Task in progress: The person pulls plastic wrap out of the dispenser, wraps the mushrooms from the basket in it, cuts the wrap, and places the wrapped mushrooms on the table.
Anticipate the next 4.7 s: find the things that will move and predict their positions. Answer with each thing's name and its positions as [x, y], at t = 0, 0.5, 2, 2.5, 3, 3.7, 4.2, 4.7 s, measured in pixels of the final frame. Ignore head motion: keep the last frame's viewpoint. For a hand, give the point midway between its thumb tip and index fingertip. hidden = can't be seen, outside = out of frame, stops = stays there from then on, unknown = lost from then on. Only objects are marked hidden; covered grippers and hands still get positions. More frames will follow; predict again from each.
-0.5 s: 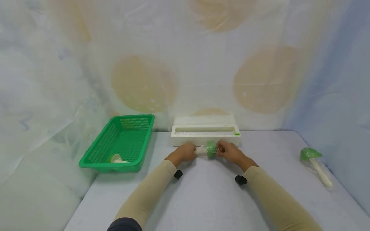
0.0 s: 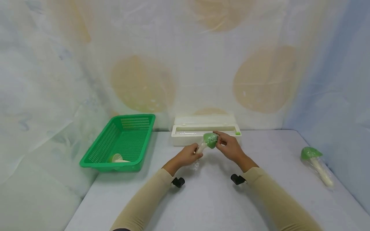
green-capped mushroom in plastic wrap: [205, 144] [209, 146] [210, 151] [207, 150] [205, 150] [210, 147] [214, 144] [211, 143]
left hand: [204, 153] [206, 154] [208, 167] [208, 162] [213, 163] [209, 158] [208, 161] [208, 162]
right hand: [220, 145] [220, 132] [215, 135] [207, 137] [206, 137] [215, 130] [227, 123] [222, 134]

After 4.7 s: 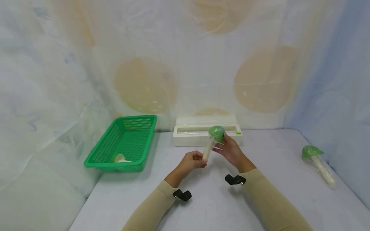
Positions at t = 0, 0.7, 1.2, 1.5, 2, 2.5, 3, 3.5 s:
green-capped mushroom in plastic wrap: [212, 142] [223, 145] [236, 150] [246, 153] [279, 155] [287, 159] [294, 163] [281, 157]
left hand: [209, 161] [192, 155] [175, 144] [174, 140] [177, 137] [177, 136] stops
right hand: [222, 134] [232, 136] [244, 141] [253, 142] [280, 145] unknown

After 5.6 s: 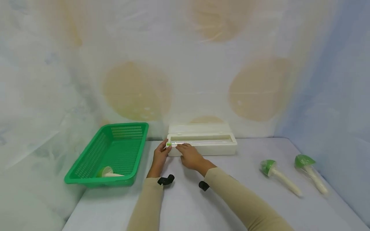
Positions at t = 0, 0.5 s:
right hand: [182, 151] [208, 155]

